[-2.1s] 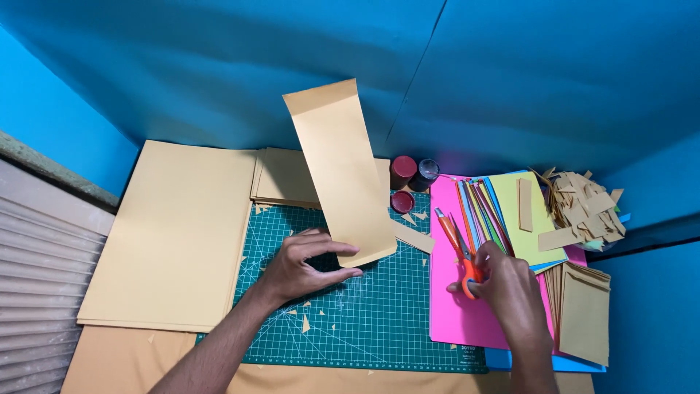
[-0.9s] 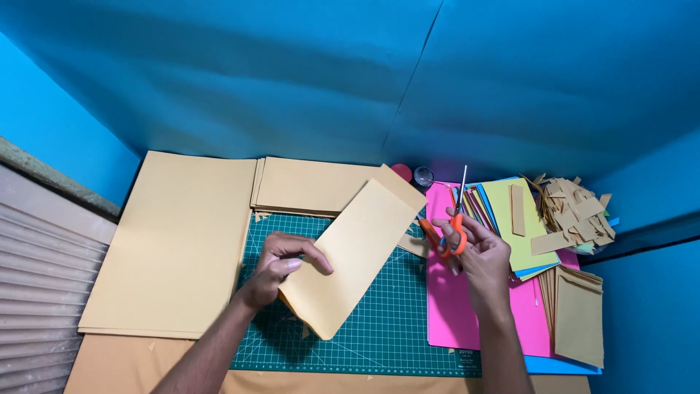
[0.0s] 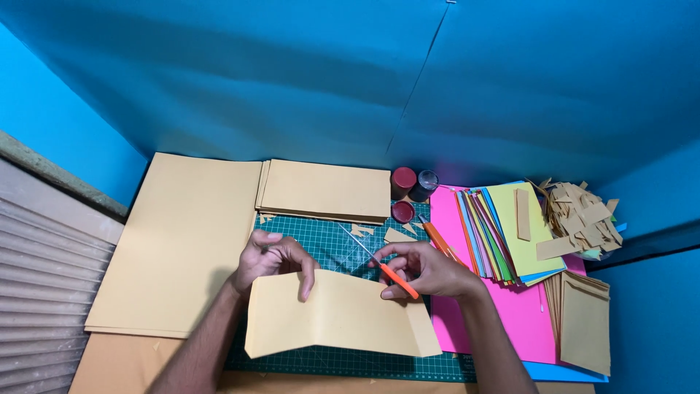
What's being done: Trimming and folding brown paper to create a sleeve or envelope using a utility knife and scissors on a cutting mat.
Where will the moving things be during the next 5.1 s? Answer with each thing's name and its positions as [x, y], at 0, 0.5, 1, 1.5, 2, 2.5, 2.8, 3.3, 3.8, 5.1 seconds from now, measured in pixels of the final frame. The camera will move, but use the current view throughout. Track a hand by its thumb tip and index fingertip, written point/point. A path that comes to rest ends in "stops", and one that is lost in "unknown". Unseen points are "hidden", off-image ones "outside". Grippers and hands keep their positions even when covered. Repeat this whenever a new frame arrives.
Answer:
brown paper envelope: [339, 314] [346, 210] [335, 193] [296, 181] [290, 180] [292, 180] [291, 180] [291, 179] [292, 179] [312, 194]
orange-handled scissors: [384, 266] [401, 225] [394, 228] [393, 247] [375, 272] [371, 272] [371, 272] [371, 273] [371, 273] [377, 311]
left hand: [277, 233]/[306, 295] [343, 249]/[284, 187] [358, 261]/[359, 236] [339, 242]/[341, 222] [344, 245]/[335, 215] [346, 248]/[339, 220] [346, 249]/[339, 219] [347, 249]/[339, 219] [347, 250]/[340, 220] [336, 307]/[352, 236]
right hand: [381, 303]/[370, 269] [383, 250]/[394, 220] [371, 252]/[386, 222] [371, 271]/[376, 249] [359, 294]/[358, 281] [354, 302]/[357, 284] [354, 301]/[358, 285] [353, 303]/[359, 287] [352, 302]/[361, 289] [384, 353]/[370, 333]

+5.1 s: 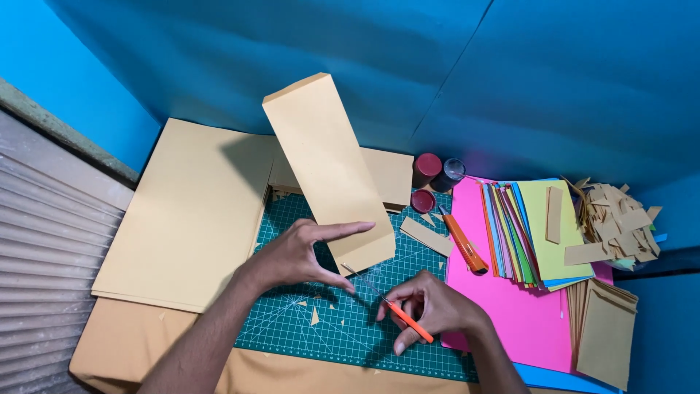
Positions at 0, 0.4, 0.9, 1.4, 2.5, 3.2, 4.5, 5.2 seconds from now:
brown paper envelope: [330, 175] [335, 180] [337, 183] [336, 183] [334, 181] [351, 197] [384, 251] [354, 306]
orange-handled scissors: [389, 303] [385, 307] [381, 304] [380, 304] [485, 258] [491, 261] [490, 269] [490, 269]
left hand: [348, 296]/[370, 224] [349, 298]/[374, 229] [350, 299]/[375, 230] [351, 297]/[376, 231] [358, 295]/[372, 231] [372, 298]/[382, 256] [371, 257]/[362, 195] [352, 221]/[352, 225]
right hand: [394, 348]/[379, 324] [388, 350]/[374, 326] [384, 347]/[372, 323] [382, 346]/[374, 325] [463, 289]/[480, 253] [483, 301]/[505, 283] [407, 235]/[424, 201] [380, 255]/[381, 238]

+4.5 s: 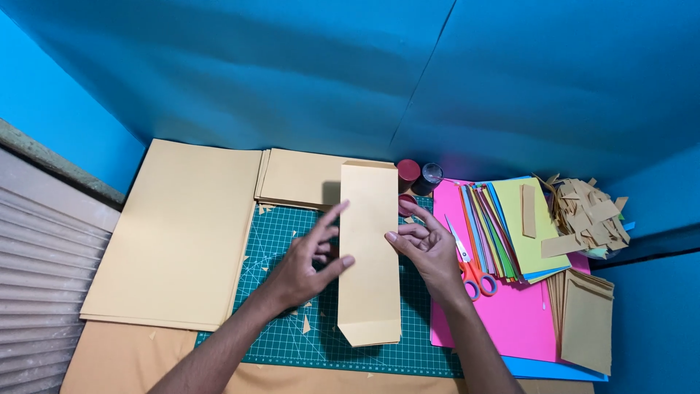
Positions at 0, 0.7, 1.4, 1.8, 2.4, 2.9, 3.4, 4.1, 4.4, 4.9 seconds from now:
brown paper envelope: [369, 254] [343, 310] [342, 321] [352, 320] [344, 326] [343, 327] [342, 327] [342, 329] [340, 330] [348, 324]
left hand: [356, 260]/[345, 201] [337, 227]/[338, 232] [346, 246]/[348, 242] [336, 241]/[341, 241] [347, 248]/[350, 255] [349, 246]/[349, 256] [350, 246]/[350, 256] [353, 253]/[354, 256] [354, 252]/[355, 254] [341, 246]/[342, 243]
right hand: [390, 237]/[405, 204] [366, 258]/[367, 242] [375, 245]/[370, 242] [381, 243]/[376, 243] [364, 256]/[367, 238] [364, 259]/[363, 241] [364, 259]/[365, 243] [364, 264]/[365, 253] [369, 257]/[363, 253] [376, 252]/[374, 247]

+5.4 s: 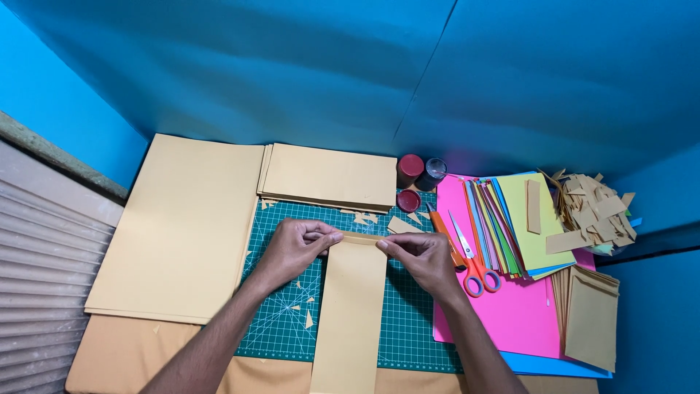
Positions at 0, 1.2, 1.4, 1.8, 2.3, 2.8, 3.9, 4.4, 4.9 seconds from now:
brown paper envelope: [351, 316] [358, 317] [350, 315] [330, 315] [309, 317] stops
orange utility knife: [445, 236] [445, 236] [445, 236] [445, 236] [448, 235] [435, 225] [439, 229] [410, 282] [413, 286]
left hand: [334, 238]/[339, 234] [338, 242]/[349, 236] [337, 239]/[347, 228] [334, 237]/[339, 229] [340, 249]/[342, 217] [352, 259]/[357, 240] [363, 282]/[361, 246] [350, 264]/[358, 240] [364, 285]/[375, 254]
right hand: [382, 245]/[381, 238] [389, 243]/[385, 235] [387, 244]/[382, 236] [435, 222]/[441, 218] [444, 242]/[451, 227] [444, 243]/[419, 222] [440, 243]/[427, 225] [421, 297]/[415, 276] [420, 306]/[418, 280]

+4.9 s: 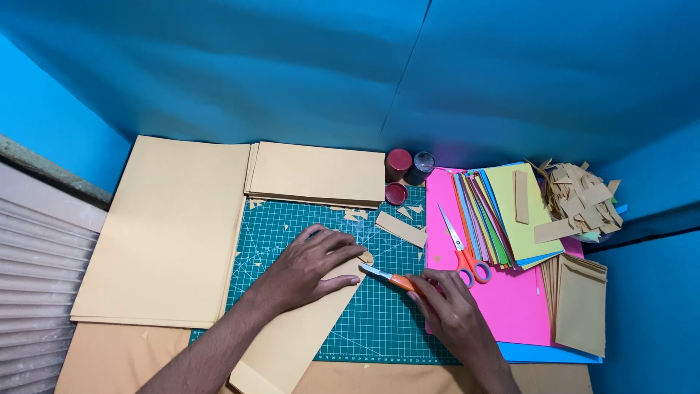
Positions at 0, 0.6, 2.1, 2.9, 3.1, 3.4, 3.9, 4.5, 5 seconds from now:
orange utility knife: [400, 281] [402, 278] [404, 271] [401, 265] [401, 265] [400, 263] [400, 262] [397, 257] [397, 252]
right hand: [413, 300]/[411, 275] [412, 295]/[409, 270] [415, 283]/[408, 261] [411, 276]/[403, 257] [412, 278]/[404, 258] [410, 275]/[403, 255] [411, 276]/[402, 254] [416, 263]/[399, 253] [413, 259]/[396, 250]

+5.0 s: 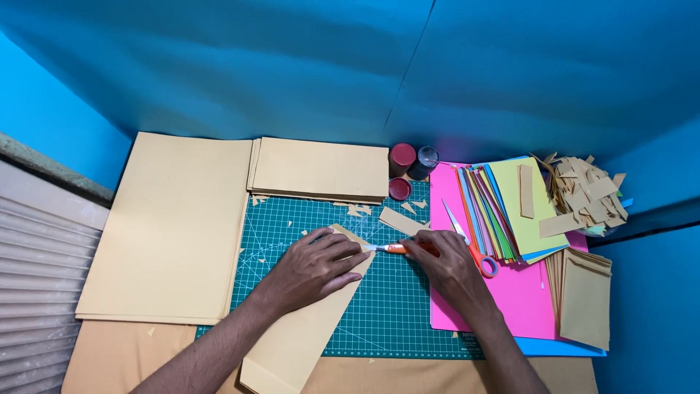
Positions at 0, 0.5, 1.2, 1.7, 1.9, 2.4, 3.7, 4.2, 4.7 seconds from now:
orange utility knife: [401, 248] [393, 246] [390, 246] [387, 245] [389, 244] [385, 241] [381, 237] [374, 234] [371, 232]
right hand: [417, 254]/[400, 246] [407, 252]/[390, 244] [402, 250]/[388, 242] [399, 246]/[387, 241] [401, 247]/[388, 241] [395, 244]/[382, 239] [389, 242]/[380, 236] [384, 235]/[374, 230] [381, 235]/[370, 231]

